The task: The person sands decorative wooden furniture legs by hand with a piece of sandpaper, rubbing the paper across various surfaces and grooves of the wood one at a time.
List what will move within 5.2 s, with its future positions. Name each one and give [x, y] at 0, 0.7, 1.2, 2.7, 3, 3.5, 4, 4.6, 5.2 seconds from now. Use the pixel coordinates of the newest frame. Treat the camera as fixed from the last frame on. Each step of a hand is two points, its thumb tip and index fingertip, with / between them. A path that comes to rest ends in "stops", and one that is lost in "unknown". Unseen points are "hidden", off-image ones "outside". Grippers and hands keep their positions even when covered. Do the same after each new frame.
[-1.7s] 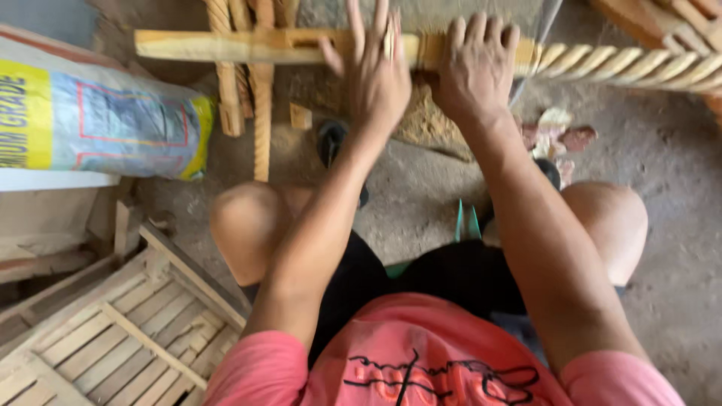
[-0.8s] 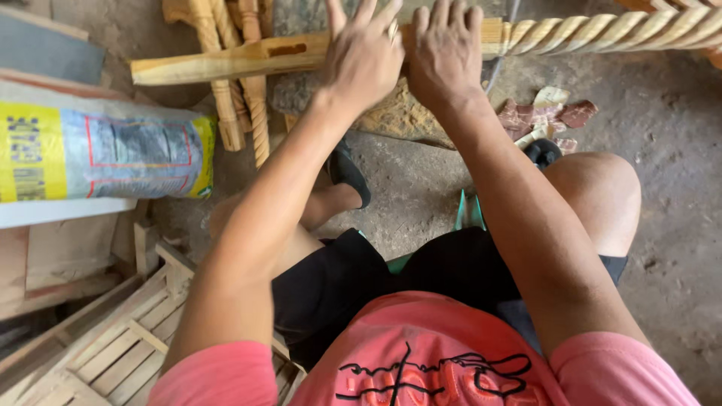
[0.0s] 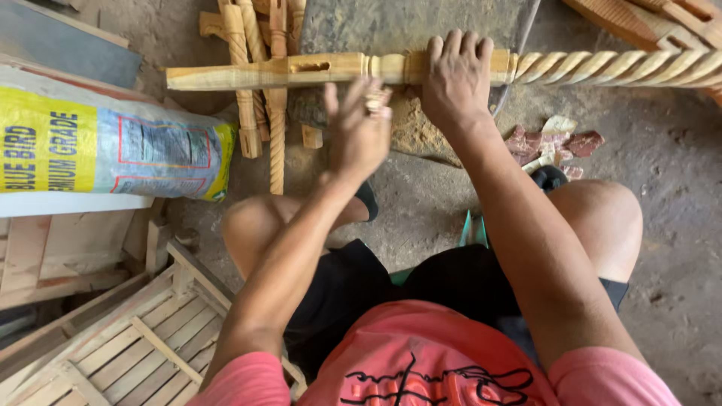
carved wooden furniture leg with spiral: [420, 68] [417, 70] [414, 73] [422, 64] [426, 71] [424, 64] [425, 66] [421, 52] [421, 52]
folded reddish sandpaper piece: [376, 101] [366, 61] [352, 110] [374, 61] [387, 65] [405, 36] [380, 96] [386, 189] [404, 161]
left hand: [377, 101]/[380, 90] [372, 79]/[373, 65] [353, 115]/[351, 95] [380, 62]/[381, 43] [393, 69]/[393, 54] [417, 41]/[414, 33] [395, 97]/[391, 76] [375, 155]/[363, 134] [317, 298]/[306, 282]
right hand: [416, 81]/[445, 47] [422, 82]/[446, 45] [416, 89]/[441, 53] [429, 78]/[450, 44] [419, 85]/[449, 51] [432, 68]/[445, 43] [418, 86]/[450, 42] [363, 230]/[383, 165] [407, 180]/[436, 139]

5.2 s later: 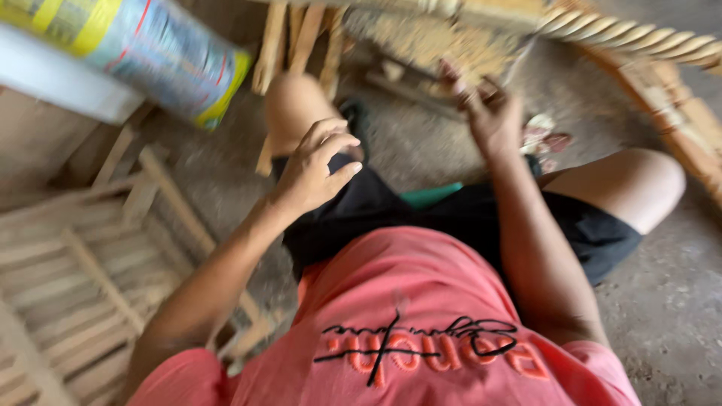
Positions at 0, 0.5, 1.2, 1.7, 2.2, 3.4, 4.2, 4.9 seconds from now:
carved wooden furniture leg with spiral: [479, 11] [479, 11] [479, 11] [479, 11] [479, 11] [479, 11] [479, 11] [481, 31]
folded reddish sandpaper piece: [453, 79] [380, 138] [308, 225] [302, 230] [311, 223] [462, 90] [463, 88] [492, 59]
left hand: [357, 162]/[354, 139] [303, 295]/[288, 277] [310, 362]/[298, 363] [288, 367]/[295, 355] [296, 358]/[307, 333] [466, 113]/[460, 98] [446, 80]/[452, 82] [433, 47]/outside
right hand: [459, 86]/[480, 72] [392, 148]/[382, 129] [315, 243]/[309, 224] [310, 244]/[305, 227] [317, 231]/[313, 215] [458, 109]/[473, 106] [445, 117]/[449, 69] [487, 65]/[485, 48]

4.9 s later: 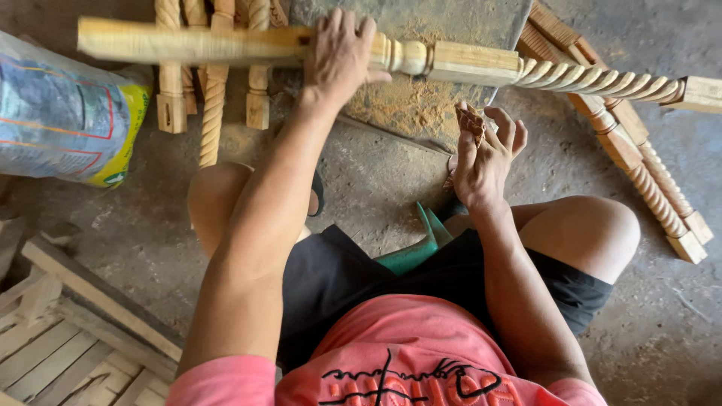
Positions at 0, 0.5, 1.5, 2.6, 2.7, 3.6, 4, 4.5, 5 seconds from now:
carved wooden furniture leg with spiral: [442, 61] [442, 77] [426, 78] [434, 71] [435, 71] [432, 67] [443, 64] [465, 65] [453, 69]
folded reddish sandpaper piece: [472, 122] [443, 81] [434, 75] [432, 69] [443, 38] [436, 70] [450, 59] [474, 37] [452, 37]
left hand: [386, 74]/[367, 14] [384, 60]/[374, 49] [374, 65]/[366, 53] [391, 60]/[383, 50] [390, 60]/[383, 50] [392, 76]/[380, 53] [387, 63]/[383, 55] [397, 73]/[390, 52] [395, 52]/[389, 49]
right hand: [468, 131]/[462, 105] [438, 75]/[432, 61] [434, 96]/[432, 77] [427, 63]/[429, 57] [421, 31]/[433, 58] [431, 66]/[432, 52] [451, 58]/[448, 43] [484, 54]/[467, 38] [448, 49]/[444, 38]

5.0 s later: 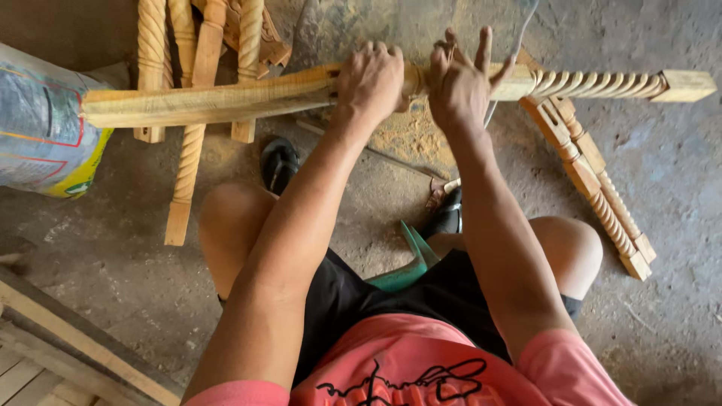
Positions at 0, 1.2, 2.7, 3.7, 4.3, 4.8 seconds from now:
folded reddish sandpaper piece: [448, 51] [428, 59] [470, 57] [422, 74] [460, 147] [430, 179]
left hand: [390, 60]/[384, 56] [395, 61]/[385, 60] [382, 76]/[382, 64] [389, 79]/[391, 48] [384, 95]/[381, 45] [430, 197]/[416, 165]
right hand: [445, 62]/[438, 51] [433, 58]/[424, 48] [471, 61]/[458, 47] [419, 76]/[422, 60] [468, 154]/[457, 143] [449, 172]/[438, 172]

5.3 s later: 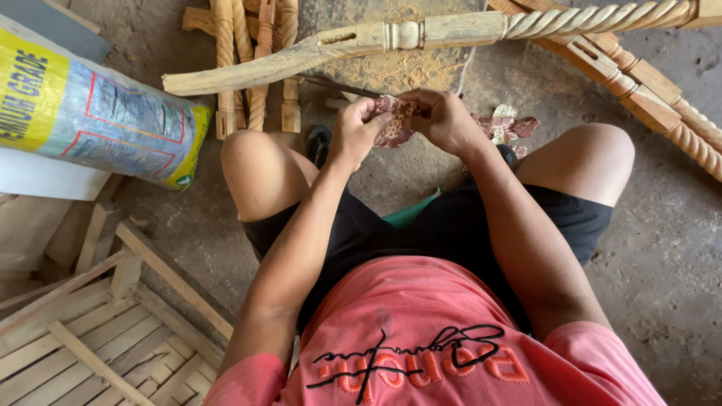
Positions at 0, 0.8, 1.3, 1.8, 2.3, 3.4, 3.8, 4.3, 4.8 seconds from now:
folded reddish sandpaper piece: [394, 120] [402, 97] [388, 95] [407, 95] [413, 40] [394, 42] [404, 24] [400, 24] [397, 24]
left hand: [390, 115]/[389, 111] [399, 112]/[373, 100] [398, 112]/[392, 107] [393, 109]/[387, 107] [377, 61]/[355, 4] [374, 49]/[366, 29] [376, 45]/[359, 26] [382, 44]/[363, 42] [386, 65]/[360, 31]
right hand: [405, 122]/[400, 102] [411, 86]/[413, 89] [390, 100]/[400, 95] [405, 82]/[402, 87] [412, 34]/[416, 46] [399, 33]/[401, 52] [409, 20]/[412, 34] [402, 2]/[406, 20] outside/[401, 16]

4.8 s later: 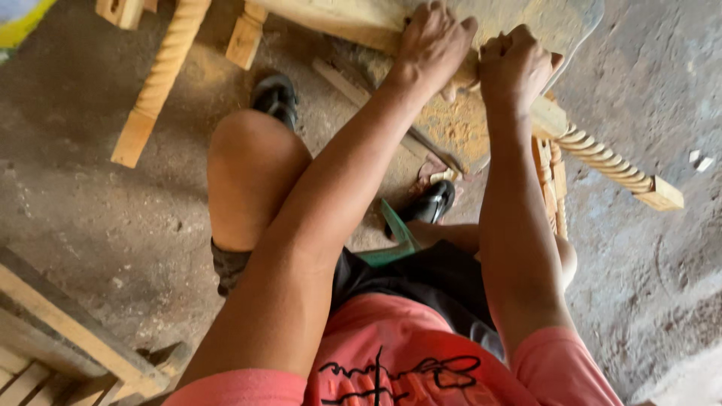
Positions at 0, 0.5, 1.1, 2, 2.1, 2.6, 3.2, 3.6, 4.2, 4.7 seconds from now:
carved wooden furniture leg with spiral: [502, 87] [514, 82] [490, 76] [487, 93] [488, 91] [487, 93] [486, 84] [480, 84] [473, 77] [518, 123]
folded reddish sandpaper piece: [501, 70] [502, 70] hidden hidden hidden hidden hidden hidden [461, 177] [459, 192]
left hand: [445, 85]/[447, 29] [456, 36]/[444, 33] [433, 55]/[430, 50] [435, 60]/[430, 62] [437, 65]/[429, 66] [432, 55]/[427, 54] [431, 52]/[423, 54] [430, 48]/[424, 46] [395, 63]/[416, 23] [468, 211]/[471, 192]
right hand: [513, 43]/[505, 63] [509, 71]/[500, 88] [494, 39]/[486, 59] [495, 58]/[487, 76] [490, 53]/[483, 73] [490, 59]/[482, 78] [486, 41]/[476, 61] [478, 58]/[468, 76] [453, 180]/[461, 189] [473, 185]/[465, 182]

